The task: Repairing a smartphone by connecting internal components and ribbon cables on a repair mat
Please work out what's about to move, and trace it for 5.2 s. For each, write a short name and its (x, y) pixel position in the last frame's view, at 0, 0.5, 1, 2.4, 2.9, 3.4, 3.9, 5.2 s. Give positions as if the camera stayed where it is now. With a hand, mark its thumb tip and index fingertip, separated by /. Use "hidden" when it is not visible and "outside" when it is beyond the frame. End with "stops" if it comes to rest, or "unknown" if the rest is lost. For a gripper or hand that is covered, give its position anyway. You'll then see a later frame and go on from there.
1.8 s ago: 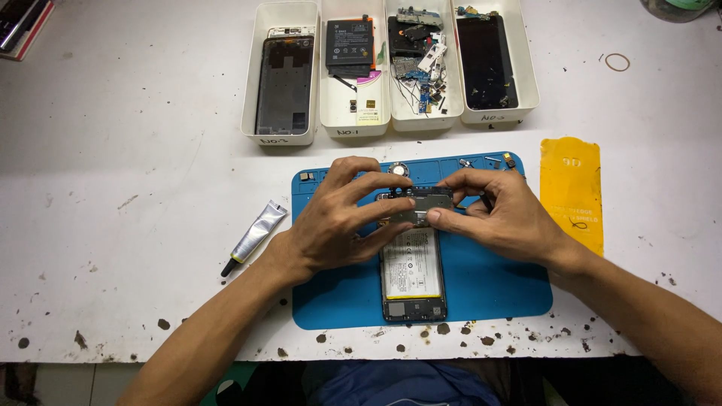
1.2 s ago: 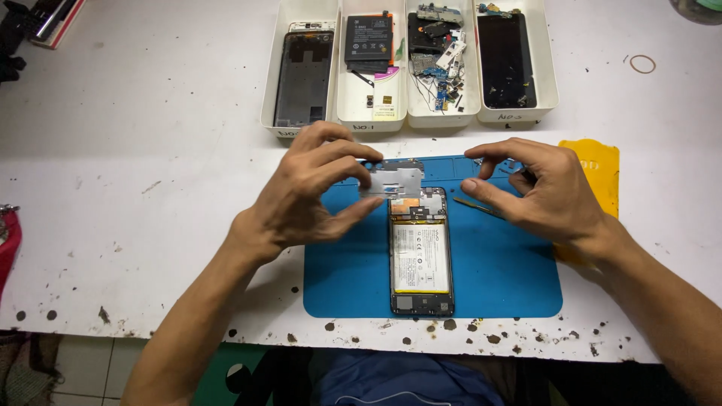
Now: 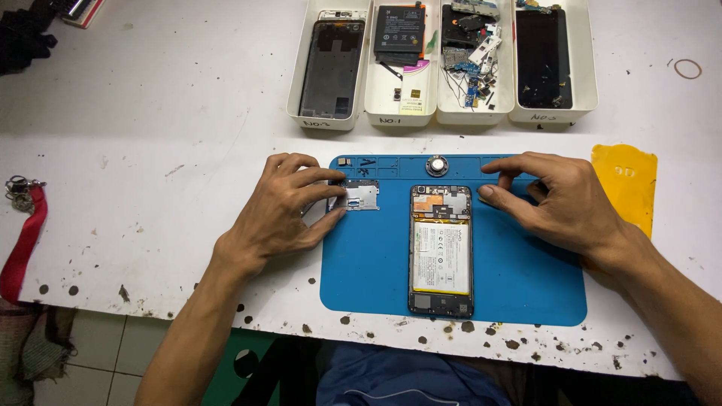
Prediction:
left hand: (342, 213)/(347, 191) (335, 211)/(341, 190) (333, 209)/(339, 192) (404, 186)/(408, 178) (403, 184)/(413, 182) (405, 190)/(419, 185) (409, 187)/(411, 186) (418, 198)/(422, 196)
right hand: (484, 195)/(483, 167) (485, 196)/(484, 168) (484, 197)/(481, 170) (502, 180)/(498, 162) (488, 187)/(479, 176) (486, 190)/(478, 177) (482, 194)/(471, 184) (463, 181)/(456, 172)

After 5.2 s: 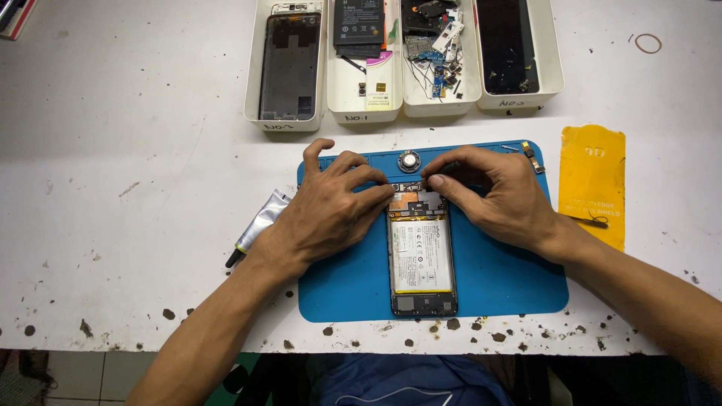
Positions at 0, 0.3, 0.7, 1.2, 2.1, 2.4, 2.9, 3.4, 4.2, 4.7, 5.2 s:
small black screwdriver: (463, 173) (459, 172) (459, 175) (458, 177) (457, 157) (458, 155) (463, 150) (493, 169) (472, 184) (469, 177) (477, 180)
long flat metal pry tool: (567, 218) (567, 218) (567, 218) (567, 218) (567, 218) (567, 218) (567, 218) (567, 218) (567, 218) (567, 218) (481, 197)
left hand: (390, 197)/(395, 194) (390, 198)/(393, 195) (392, 195)/(391, 195) (391, 195)/(391, 196) (394, 186)/(394, 195) (397, 185)/(397, 191) (391, 185)/(398, 190) (376, 198)/(400, 185) (369, 205)/(392, 196) (371, 205)/(392, 198) (374, 192)/(378, 182)
right hand: (434, 177)/(426, 167) (434, 174)/(426, 167) (433, 180)/(426, 172) (431, 178)/(422, 174) (448, 161)/(438, 158) (452, 155)/(444, 153) (462, 146)/(452, 146) (482, 185)/(469, 144) (474, 196)/(466, 177) (473, 190)/(460, 169) (488, 206)/(492, 196)

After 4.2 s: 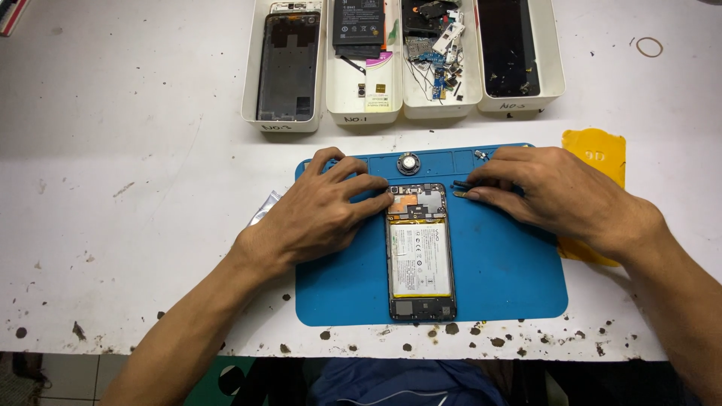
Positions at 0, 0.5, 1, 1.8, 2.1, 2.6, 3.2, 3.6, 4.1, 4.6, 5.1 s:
long flat metal pry tool: (465, 195) (465, 195) (480, 200) (498, 170) (499, 170) (499, 180) (490, 213) (494, 228) (512, 241) (513, 248) (514, 249)
left hand: (367, 207)/(390, 198) (369, 206)/(390, 200) (372, 193)/(377, 184) (369, 205)/(390, 202) (371, 207)/(390, 203) (373, 207)/(388, 204) (373, 209)/(390, 200) (357, 166)/(369, 157) (315, 176)/(321, 160) (309, 218)/(308, 192) (307, 218)/(302, 205)
right hand: (473, 199)/(465, 180) (472, 192)/(460, 171) (488, 208)/(491, 198) (436, 189)/(446, 183) (441, 185)/(443, 184) (438, 184)/(450, 198) (469, 217)/(459, 202) (476, 224)/(471, 214) (482, 221)/(471, 203) (469, 228)/(473, 209) (469, 225)/(474, 209)

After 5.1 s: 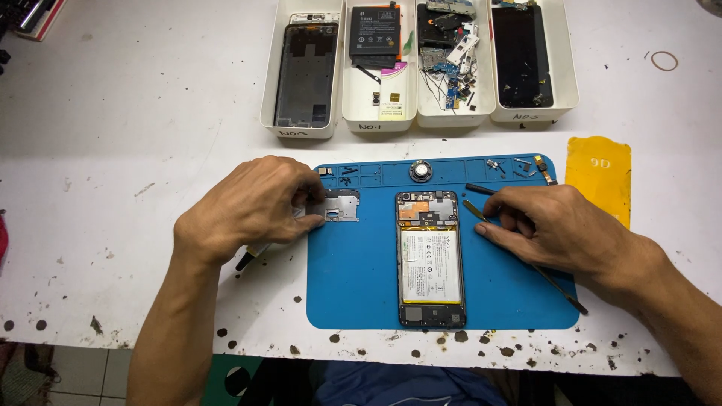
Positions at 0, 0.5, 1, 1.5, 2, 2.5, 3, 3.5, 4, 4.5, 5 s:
small dual camera module: (325, 170) (328, 170) (324, 171) (322, 169) (322, 170) (322, 170) (322, 170) (299, 124) (307, 109) stops
left hand: (321, 222)/(316, 209) (322, 177)/(324, 166) (318, 173)/(323, 169) (313, 172)/(327, 157) (311, 174)/(323, 151) (323, 220)/(342, 187) (312, 179)/(329, 154) (300, 136)/(304, 112) (301, 109)/(314, 80) (293, 92)/(298, 67) (320, 226)/(328, 185)

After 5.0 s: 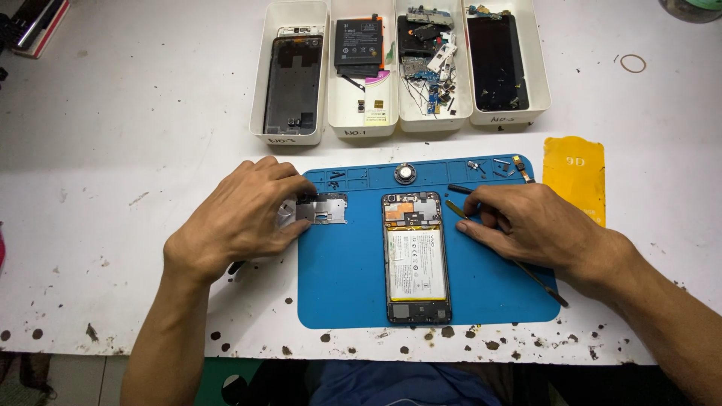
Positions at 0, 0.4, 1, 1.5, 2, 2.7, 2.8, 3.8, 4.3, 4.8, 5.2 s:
left hand: (308, 228)/(315, 189) (307, 228)/(317, 190) (306, 230)/(316, 189) (302, 232)/(305, 179) (304, 229)/(305, 178) (304, 231)/(302, 179) (304, 231)/(303, 179) (313, 220)/(310, 188) (375, 205)/(405, 188) (380, 206)/(409, 192) (375, 204)/(397, 198)

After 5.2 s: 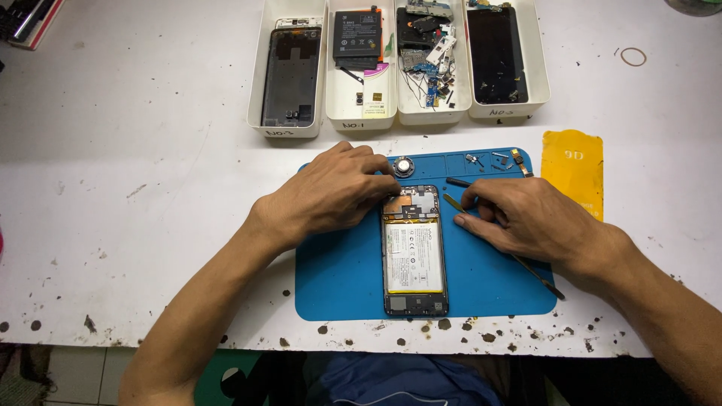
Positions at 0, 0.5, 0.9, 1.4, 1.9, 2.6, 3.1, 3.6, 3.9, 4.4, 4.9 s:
long flat metal pry tool: (504, 247) (504, 246) (504, 246) (491, 234) stops
tiny square camera module with flex connector: hidden (392, 192) (392, 193) (428, 226) stops
left hand: (373, 197)/(395, 191) (377, 191)/(391, 189) (390, 201)/(395, 192) (416, 224)/(424, 234) (426, 227)/(436, 209) (431, 233)/(428, 203) (425, 219)/(429, 207) (417, 211)/(421, 204) (424, 228)/(436, 214) (423, 224)/(430, 227) (419, 224)/(422, 233)
right hand: (459, 224)/(464, 208) (459, 225)/(462, 208) (458, 227)/(464, 201) (440, 231)/(423, 219) (440, 225)/(426, 213) (432, 235)/(422, 225) (438, 229)/(431, 221) (443, 230)/(436, 219) (443, 229)/(436, 220) (446, 227)/(433, 222) (437, 232)/(431, 221)

